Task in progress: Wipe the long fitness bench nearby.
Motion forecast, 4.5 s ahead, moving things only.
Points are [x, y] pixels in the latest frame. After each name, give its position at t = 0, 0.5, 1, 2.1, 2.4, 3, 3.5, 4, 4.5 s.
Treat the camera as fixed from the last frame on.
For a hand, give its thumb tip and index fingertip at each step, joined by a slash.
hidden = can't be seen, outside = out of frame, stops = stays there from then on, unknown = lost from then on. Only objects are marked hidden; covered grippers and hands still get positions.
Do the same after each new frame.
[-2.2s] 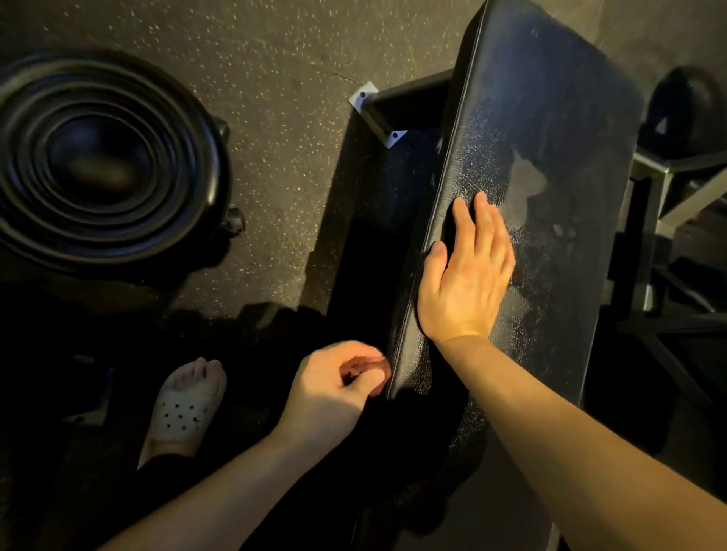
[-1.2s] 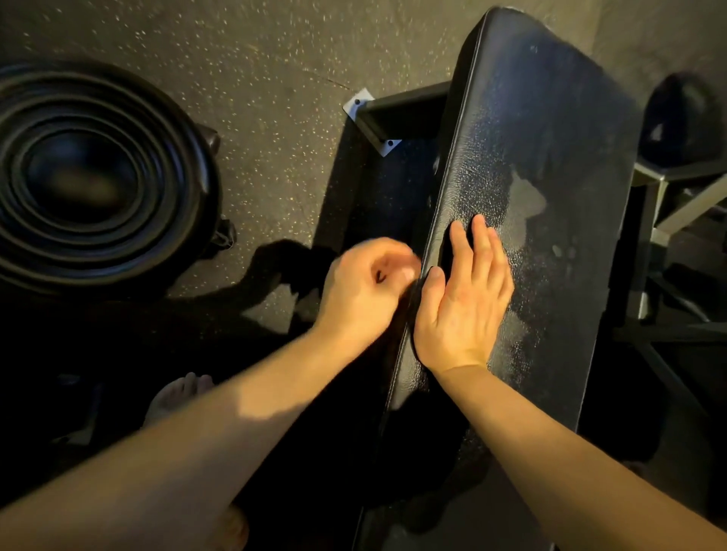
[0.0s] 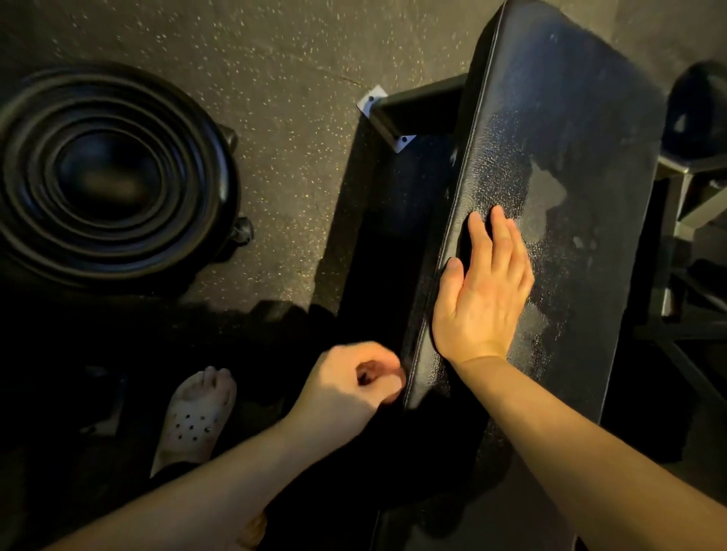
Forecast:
small reddish-brown cloth: [377, 374] [370, 390] [418, 245] [388, 402] [394, 358] [409, 234] [424, 203] [428, 211] [440, 173]
left hand: [398, 380]/[402, 373] [390, 402]/[398, 391] [412, 237]/[412, 220] [386, 403]/[391, 397] [394, 365]/[398, 356] [403, 235]/[420, 214] [426, 184]/[430, 169] [435, 204]/[443, 185] [450, 157]/[451, 154]
right hand: [458, 260]/[478, 217] [459, 259]/[479, 215] [459, 258]/[480, 216] [465, 258]/[480, 217] [466, 258]/[482, 217] [462, 260]/[481, 217] [530, 139]/[540, 111] [510, 116]/[530, 80] [509, 118]/[528, 81]

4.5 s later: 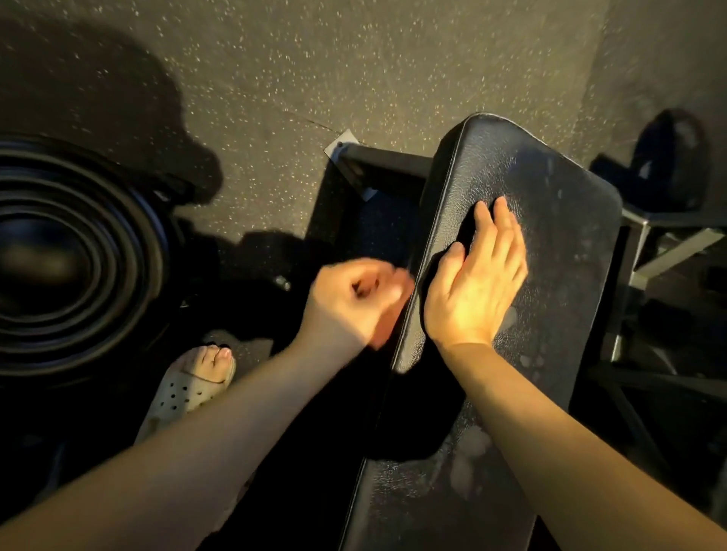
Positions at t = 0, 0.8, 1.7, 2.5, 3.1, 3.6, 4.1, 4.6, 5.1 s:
small reddish-brown cloth: [389, 301] [371, 327] [396, 273] [389, 286] [418, 204] [383, 218] [415, 207] [378, 343] [377, 334]
left hand: [400, 284]/[401, 283] [390, 327]/[393, 319] [402, 261]/[407, 252] [398, 280]/[406, 269] [423, 197]/[425, 182] [377, 202]/[367, 183] [426, 203]/[409, 190] [374, 353]/[376, 329] [368, 346]/[380, 334]

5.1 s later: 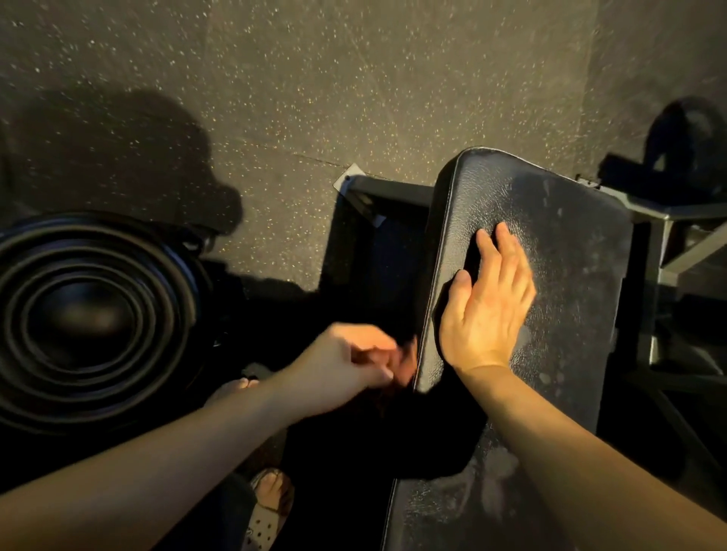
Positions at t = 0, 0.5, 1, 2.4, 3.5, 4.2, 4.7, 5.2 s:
small reddish-brown cloth: [394, 364] [406, 310] [416, 276] [505, 145] [534, 164] [549, 158] [523, 162] [476, 130]
left hand: [387, 376]/[397, 363] [407, 304]/[415, 283] [440, 283]/[430, 262] [511, 138]/[534, 149] [560, 173]/[570, 177] [554, 167]/[563, 167] [545, 172]/[553, 173] [491, 142]/[502, 139]
right hand: [466, 273]/[484, 234] [466, 274]/[485, 235] [468, 273]/[478, 237] [558, 210]/[573, 205] [570, 200]/[596, 208] stops

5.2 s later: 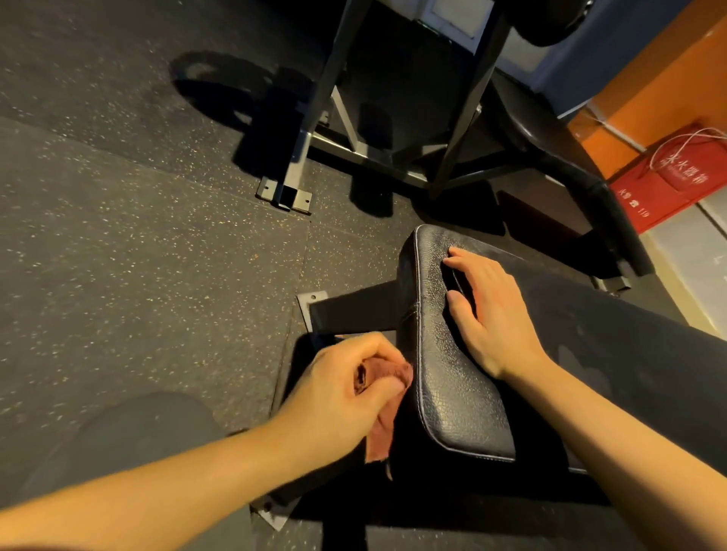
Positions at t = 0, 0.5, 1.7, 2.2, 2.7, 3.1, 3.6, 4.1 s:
small reddish-brown cloth: [384, 406] [388, 362] [388, 288] [393, 300] [397, 346] [406, 312] [396, 290] [401, 296]
left hand: [394, 383]/[408, 377] [402, 339]/[413, 335] [397, 263]/[395, 261] [378, 313]/[383, 303] [396, 350]/[394, 326] [412, 302]/[410, 295] [397, 288]/[400, 276] [404, 294]/[403, 284]

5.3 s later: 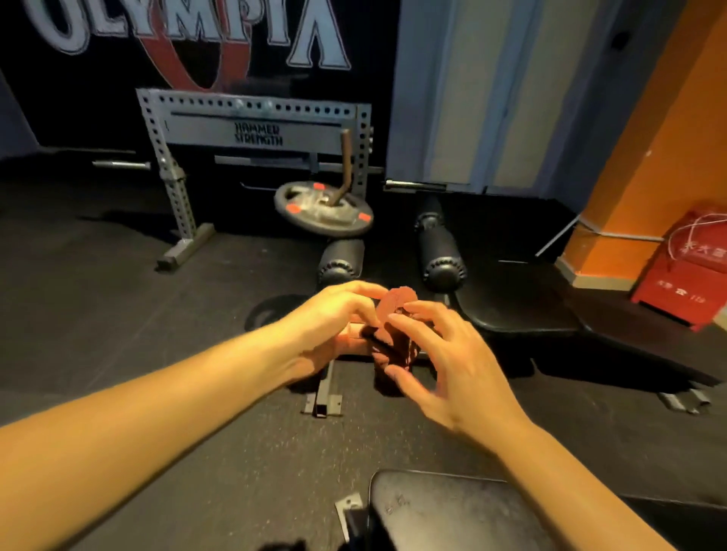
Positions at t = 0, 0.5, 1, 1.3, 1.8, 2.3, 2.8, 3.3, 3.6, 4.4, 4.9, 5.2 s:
small reddish-brown cloth: [393, 329] outside outside outside outside outside outside [678, 401] [600, 422] [471, 457] [471, 471] [467, 471]
right hand: [388, 367]/[388, 316] outside outside outside outside outside outside [685, 416]/[689, 426] [573, 417]/[580, 437] [459, 454]/[454, 452] [461, 468]/[458, 470] [454, 469]/[453, 475]

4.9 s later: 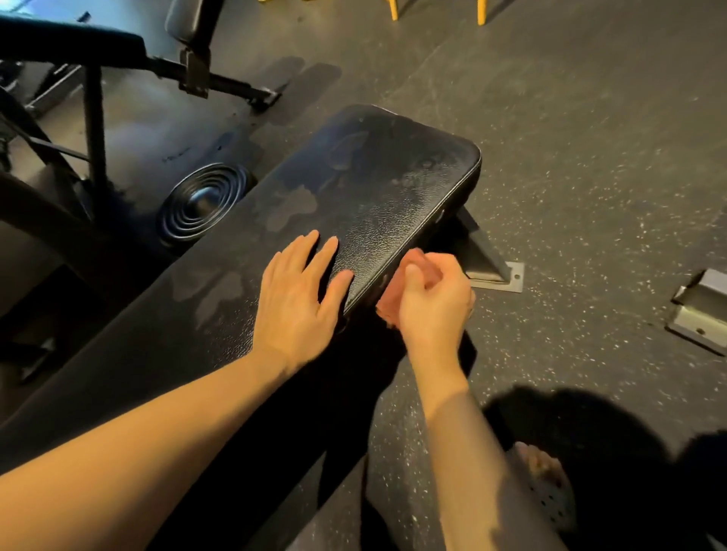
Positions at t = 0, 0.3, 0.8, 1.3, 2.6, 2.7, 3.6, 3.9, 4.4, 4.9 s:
small reddish-brown cloth: [404, 287] [409, 285] [397, 294] [406, 287] [474, 193] [441, 230] [376, 309] [401, 281] [369, 321] [412, 259]
left hand: [344, 270]/[331, 240] [344, 273]/[331, 239] [349, 271]/[333, 240] [348, 266]/[337, 224] stops
right hand: [415, 269]/[416, 264] [420, 257]/[417, 257] [410, 259]/[406, 270] [410, 265]/[407, 262] [479, 202]/[469, 196] [444, 231]/[438, 227] [374, 298]/[370, 294] [395, 280]/[393, 272] [365, 309]/[359, 307] [413, 260]/[406, 256]

